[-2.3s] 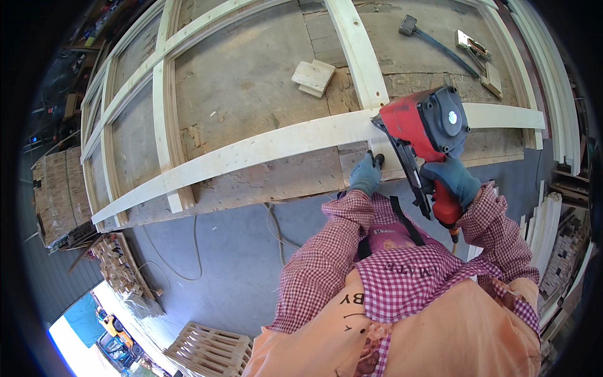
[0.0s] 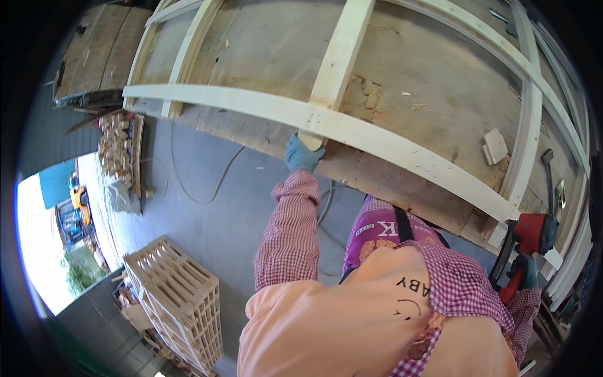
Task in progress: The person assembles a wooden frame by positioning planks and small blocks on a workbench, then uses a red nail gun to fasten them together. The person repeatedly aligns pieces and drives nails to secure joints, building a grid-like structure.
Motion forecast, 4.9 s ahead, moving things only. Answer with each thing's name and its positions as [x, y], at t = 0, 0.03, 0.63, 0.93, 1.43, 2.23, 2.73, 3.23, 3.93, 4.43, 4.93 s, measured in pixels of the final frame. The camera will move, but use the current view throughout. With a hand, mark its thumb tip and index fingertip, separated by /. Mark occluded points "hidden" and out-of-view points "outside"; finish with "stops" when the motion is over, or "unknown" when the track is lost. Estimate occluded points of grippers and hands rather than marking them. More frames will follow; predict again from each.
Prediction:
red nail gun: [528, 240] [528, 242] [519, 245] [545, 203] [566, 121] [563, 107] [558, 104] [513, 54] outside outside [482, 155]
left hand: [323, 151]/[293, 136] [323, 152]/[294, 136] [373, 122]/[356, 93] [432, 62]/[431, 30] [455, 43]/[458, 15] [451, 41]/[459, 16] [457, 43]/[461, 14] [341, 49]/[316, 47] [353, 48]/[327, 50] [353, 47]/[329, 49] [337, 41]/[316, 40]
right hand: [521, 257]/[518, 261] [521, 257]/[518, 262] [518, 258]/[519, 255] [545, 218]/[544, 216] [565, 122]/[565, 127] [563, 107]/[562, 112] [558, 106]/[558, 108] [522, 62]/[521, 68] outside outside [488, 162]/[485, 156]

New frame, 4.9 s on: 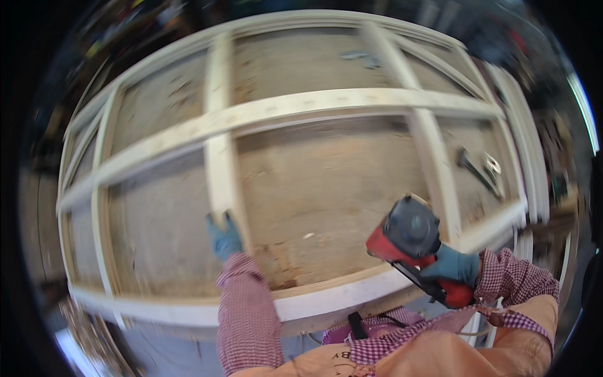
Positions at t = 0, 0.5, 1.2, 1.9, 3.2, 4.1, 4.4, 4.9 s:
red nail gun: [411, 245] [466, 336] [476, 327] [531, 245] [524, 184] stops
left hand: [229, 211]/[210, 215] [397, 267]/[391, 250] [491, 246]/[497, 223] [493, 227]/[494, 208] [499, 232]/[494, 217] [500, 229]/[495, 215] [501, 229]/[496, 215] [504, 226]/[498, 215]
right hand: [419, 276]/[414, 266] [454, 350]/[452, 349] [472, 351]/[471, 349] [530, 258]/[529, 252] [527, 211]/[533, 203] [523, 227]/[528, 212] stops

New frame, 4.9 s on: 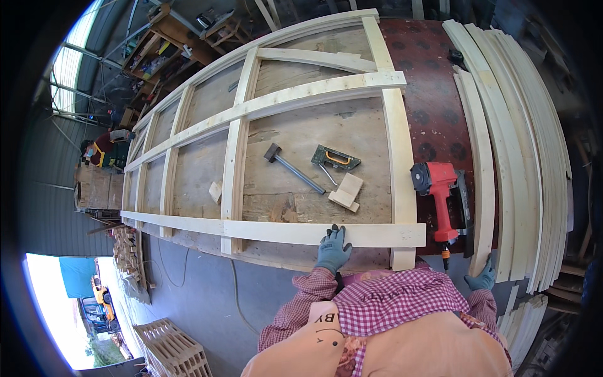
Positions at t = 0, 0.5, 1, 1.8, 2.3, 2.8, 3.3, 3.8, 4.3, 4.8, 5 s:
short pale wooden plank: [481, 162] [484, 161] [430, 65] [318, 56] [326, 55] [328, 57] [325, 55] [320, 56] [317, 54] [330, 57] [330, 57]
left hand: [349, 245]/[339, 226] [337, 215]/[330, 205] [344, 223]/[339, 219] [347, 223]/[342, 216] [343, 229]/[341, 223] [340, 231]/[338, 223] [343, 228]/[339, 220] [347, 227]/[342, 220] [344, 227]/[339, 219] [342, 234]/[339, 227] [341, 230]/[338, 221]
right hand: [468, 280]/[493, 255] [478, 254]/[466, 251] [464, 226]/[481, 194] [378, 82]/[376, 57] [390, 62]/[391, 53] [378, 74]/[388, 59] [386, 75]/[390, 59] [385, 75]/[387, 59] [381, 75]/[383, 59] [393, 59]/[393, 53] [399, 58]/[399, 53]

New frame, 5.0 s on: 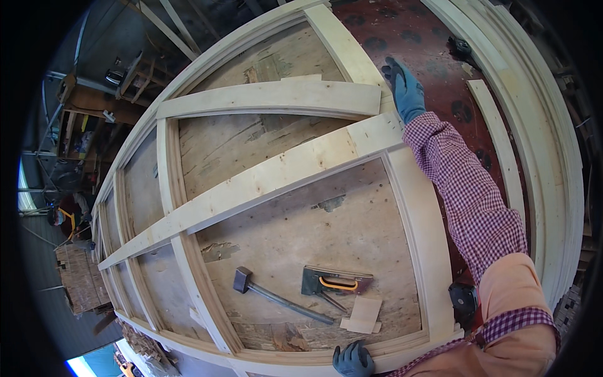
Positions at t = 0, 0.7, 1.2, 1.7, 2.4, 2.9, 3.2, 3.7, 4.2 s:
red nail gun: [465, 303] [465, 303] [465, 303] [465, 303] [480, 279] [543, 242] [472, 105] [414, 81] [418, 85]
short pale wooden plank: [271, 97] [271, 96] [267, 101] [258, 95] stops
left hand: [365, 352]/[360, 345] [365, 352]/[358, 344] [366, 351]/[359, 346] [367, 344]/[363, 340] [370, 335]/[364, 330] [368, 340]/[361, 336] stops
right hand: [390, 73]/[387, 61] [360, 110]/[364, 79] [363, 91]/[365, 71] [486, 185]/[489, 158] [475, 294]/[497, 262] [531, 231]/[527, 235] [459, 121]/[463, 135] [415, 99]/[417, 107] [419, 101]/[421, 108]

